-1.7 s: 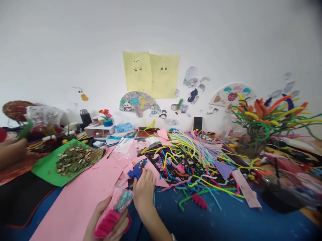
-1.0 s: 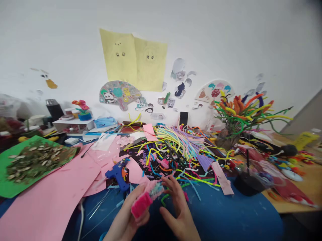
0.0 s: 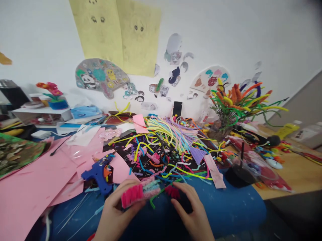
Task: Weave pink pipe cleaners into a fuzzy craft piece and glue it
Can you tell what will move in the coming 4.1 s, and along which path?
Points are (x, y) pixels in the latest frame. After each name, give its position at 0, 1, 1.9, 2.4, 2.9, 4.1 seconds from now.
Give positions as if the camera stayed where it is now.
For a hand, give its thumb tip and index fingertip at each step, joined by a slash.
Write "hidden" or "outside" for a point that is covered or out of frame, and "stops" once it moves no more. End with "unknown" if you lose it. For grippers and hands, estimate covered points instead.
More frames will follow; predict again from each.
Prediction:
woven pink pipe cleaner craft piece: (140, 193) (151, 193) (146, 187) (143, 201) hidden (147, 193)
small magenta pipe cleaner strip: (172, 191) (177, 187) (176, 183) (164, 182) (160, 186) (154, 194)
left hand: (145, 197)/(143, 188) (150, 196)/(154, 187) (146, 190)/(148, 185) (140, 198)/(146, 184) unknown
right hand: (173, 197)/(172, 185) (178, 193)/(177, 192) (175, 183)/(176, 176) (164, 183)/(167, 179) (160, 187)/(159, 188) (160, 195)/(158, 196)

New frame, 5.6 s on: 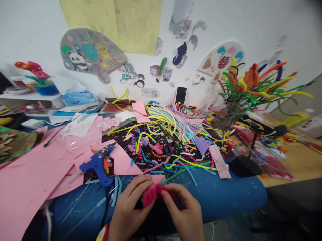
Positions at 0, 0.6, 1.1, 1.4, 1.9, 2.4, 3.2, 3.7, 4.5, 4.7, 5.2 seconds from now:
small magenta pipe cleaner strip: (160, 189) (162, 188) (163, 188) (162, 188) (162, 190) (162, 189) (163, 186) (164, 186) (163, 183) stops
left hand: (151, 194)/(154, 184) (150, 194)/(155, 184) (148, 195)/(156, 188) (148, 195)/(157, 188) (148, 194)/(157, 188) (148, 194)/(157, 188) stops
right hand: (163, 191)/(162, 190) (166, 190)/(163, 189) (168, 190)/(166, 186) (168, 190)/(164, 190) (171, 195)/(166, 189) (172, 191)/(165, 187) (171, 189)/(167, 185) (174, 191)/(169, 182) (171, 187)/(177, 177) (172, 188)/(180, 178) (167, 187)/(169, 181)

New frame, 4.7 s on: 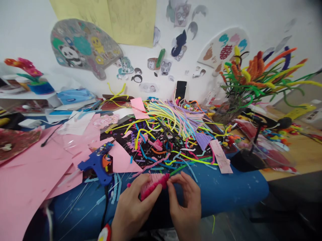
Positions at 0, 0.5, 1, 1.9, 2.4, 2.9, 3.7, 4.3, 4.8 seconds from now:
small magenta pipe cleaner strip: (163, 180) (163, 180) (160, 181) (161, 182) (159, 181) (157, 182) (156, 181) (156, 181) (155, 183)
left hand: (150, 192)/(160, 185) (148, 192)/(159, 185) (148, 193)/(159, 187) (147, 193)/(156, 189) (147, 193)/(157, 189) (147, 192)/(147, 182) (145, 194)/(155, 186) (144, 195)/(154, 187) (146, 195)/(147, 188)
right hand: (171, 185)/(179, 175) (167, 184)/(169, 178) (166, 185)/(164, 183) (164, 186)/(165, 184) (165, 190)/(161, 186) (162, 201)/(158, 187) (161, 204)/(159, 194) (160, 204)/(155, 189) (161, 201)/(154, 188)

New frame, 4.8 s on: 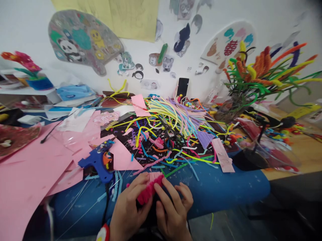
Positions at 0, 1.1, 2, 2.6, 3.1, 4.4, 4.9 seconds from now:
woven pink pipe cleaner craft piece: (150, 186) (148, 186) (146, 186) (146, 186) (146, 184) (151, 198) (145, 208)
left hand: (147, 193)/(148, 186) (144, 192)/(146, 188) (142, 194)/(145, 191) (141, 195)/(145, 191) (141, 194)/(149, 190) (139, 209)/(148, 204) unknown
right hand: (163, 200)/(155, 187) (165, 203)/(155, 186) (164, 200)/(155, 183) (162, 205)/(152, 190) (162, 202)/(151, 189) (161, 203)/(157, 195) unknown

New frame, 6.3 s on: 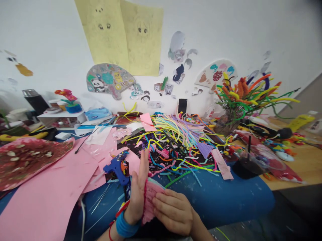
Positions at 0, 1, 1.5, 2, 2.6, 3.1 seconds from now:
woven pink pipe cleaner craft piece: (151, 200) (158, 201) (158, 201) (173, 188) (171, 185) (168, 188)
left hand: (133, 168)/(144, 150) (145, 192)/(149, 162) unknown
right hand: (161, 214)/(155, 216) (166, 211)/(163, 209) (168, 210)/(164, 209) (175, 190)/(177, 189) (174, 190)/(176, 189) (173, 192)/(172, 190)

